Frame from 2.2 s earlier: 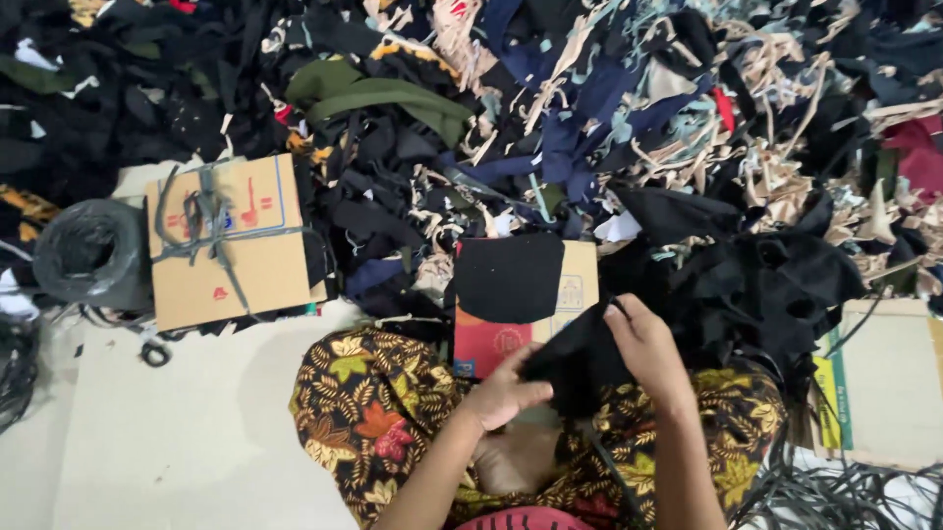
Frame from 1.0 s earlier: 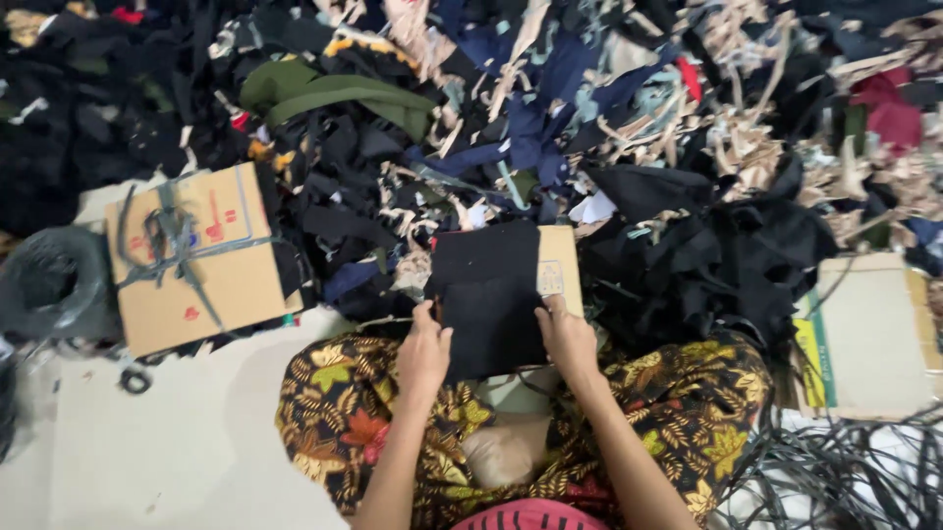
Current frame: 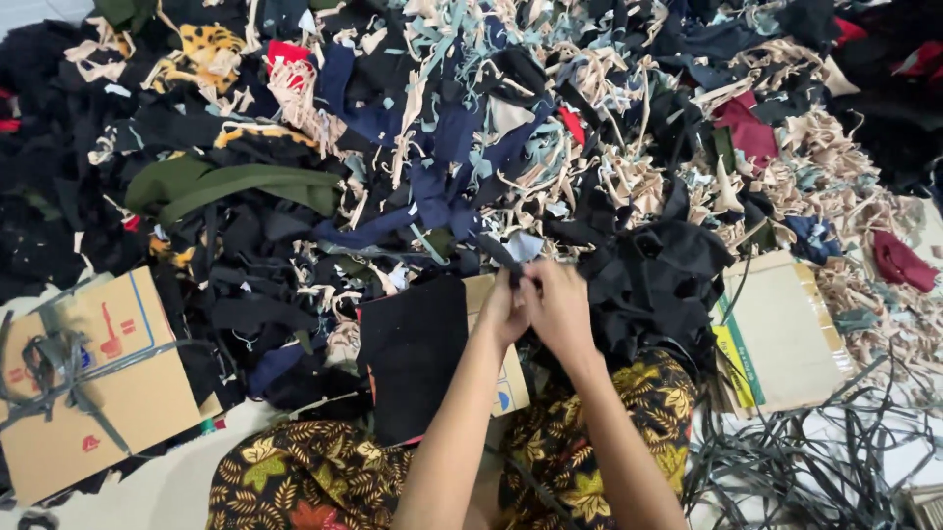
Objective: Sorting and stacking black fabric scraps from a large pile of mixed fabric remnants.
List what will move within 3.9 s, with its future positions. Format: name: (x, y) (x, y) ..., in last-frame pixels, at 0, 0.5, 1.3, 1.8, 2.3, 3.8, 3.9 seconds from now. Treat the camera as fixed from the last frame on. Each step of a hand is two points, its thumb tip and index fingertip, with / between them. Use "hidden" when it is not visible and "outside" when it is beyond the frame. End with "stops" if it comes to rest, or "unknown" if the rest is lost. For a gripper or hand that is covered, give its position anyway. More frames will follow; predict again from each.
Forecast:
tapered black fabric piece: (533, 274) (490, 345) (473, 340) (481, 339) (481, 339) (466, 341) (466, 341)
left hand: (516, 262)/(534, 266) (496, 307)/(491, 281) (466, 293)/(487, 287) (463, 286)/(488, 277) (471, 309)/(470, 308) (457, 266)/(463, 256) (444, 267)/(448, 255)
right hand: (521, 283)/(526, 276) (528, 350)/(532, 334) (506, 380)/(519, 366) (513, 374)/(523, 364) (516, 374)/(524, 367) (483, 257)/(477, 251) (496, 255)/(488, 249)

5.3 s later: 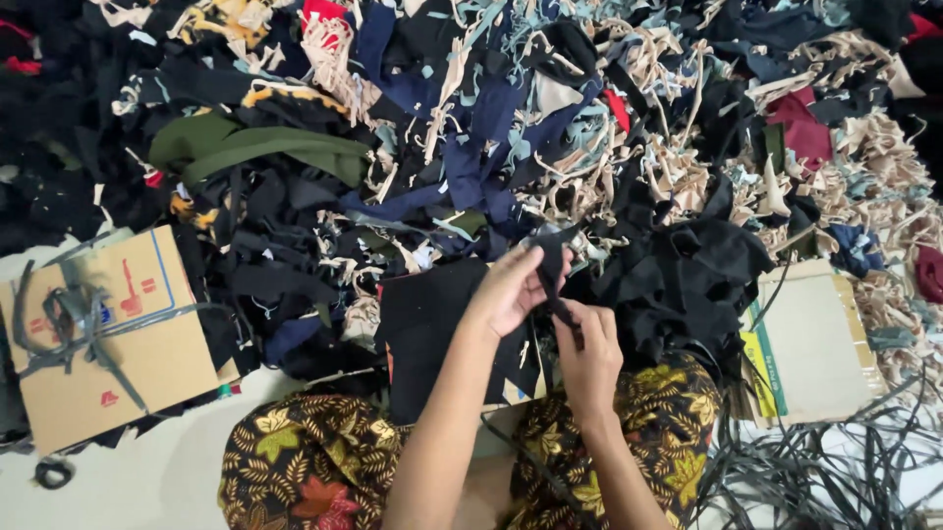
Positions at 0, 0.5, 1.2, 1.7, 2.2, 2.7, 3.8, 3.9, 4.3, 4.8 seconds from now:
small black fabric scrap: (553, 268) (520, 299) (501, 319) (489, 380) (493, 347) (494, 343) (518, 334) stops
bunch of beige and pale blue fabric strips: (569, 174) (569, 174) (569, 174) (569, 174) (569, 174) (569, 174) (570, 168) (568, 173) (585, 185) (601, 170)
left hand: (549, 244)/(548, 247) (524, 303)/(518, 277) (494, 352)/(491, 287) (489, 340)/(482, 339) (459, 312)/(458, 308) (469, 315)/(467, 283) (541, 191)/(536, 178) (547, 201)/(538, 187) (556, 196)/(551, 185) (576, 173)/(565, 146)
right hand: (560, 312)/(566, 299) (509, 351)/(533, 318) (496, 358)/(497, 331) (505, 391)/(492, 351) (528, 384)/(527, 375) (525, 374)/(538, 362) (563, 209)/(576, 168) (575, 203)/(579, 170) (592, 198)/(600, 174) (613, 172)/(645, 146)

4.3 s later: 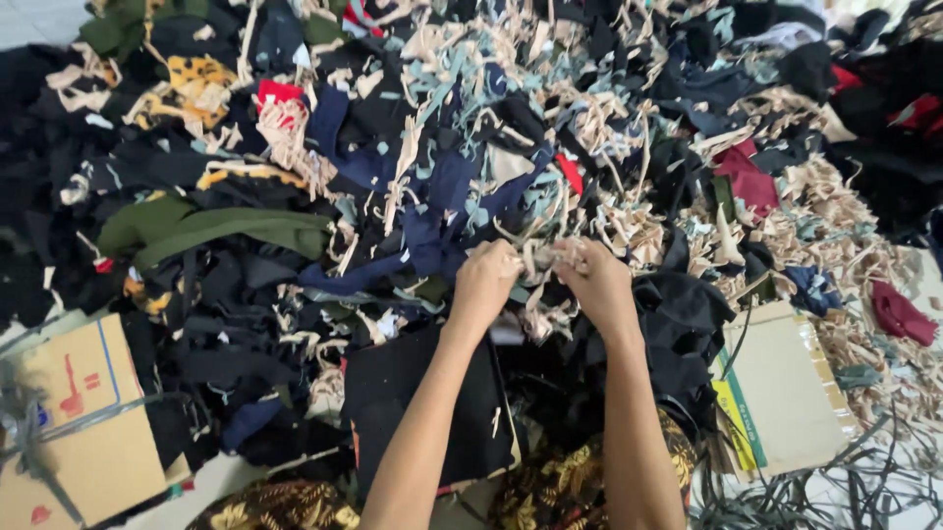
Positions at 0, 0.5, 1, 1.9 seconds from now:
bunch of beige and pale blue fabric strips: (539, 268) (558, 242) (527, 255) (395, 408)
left hand: (517, 269)/(511, 259) (536, 243)/(524, 217) (495, 279)/(499, 261) (395, 384)/(397, 385)
right hand: (552, 270)/(557, 247) (574, 236)/(603, 209) (525, 237)/(547, 182) (428, 437)/(405, 390)

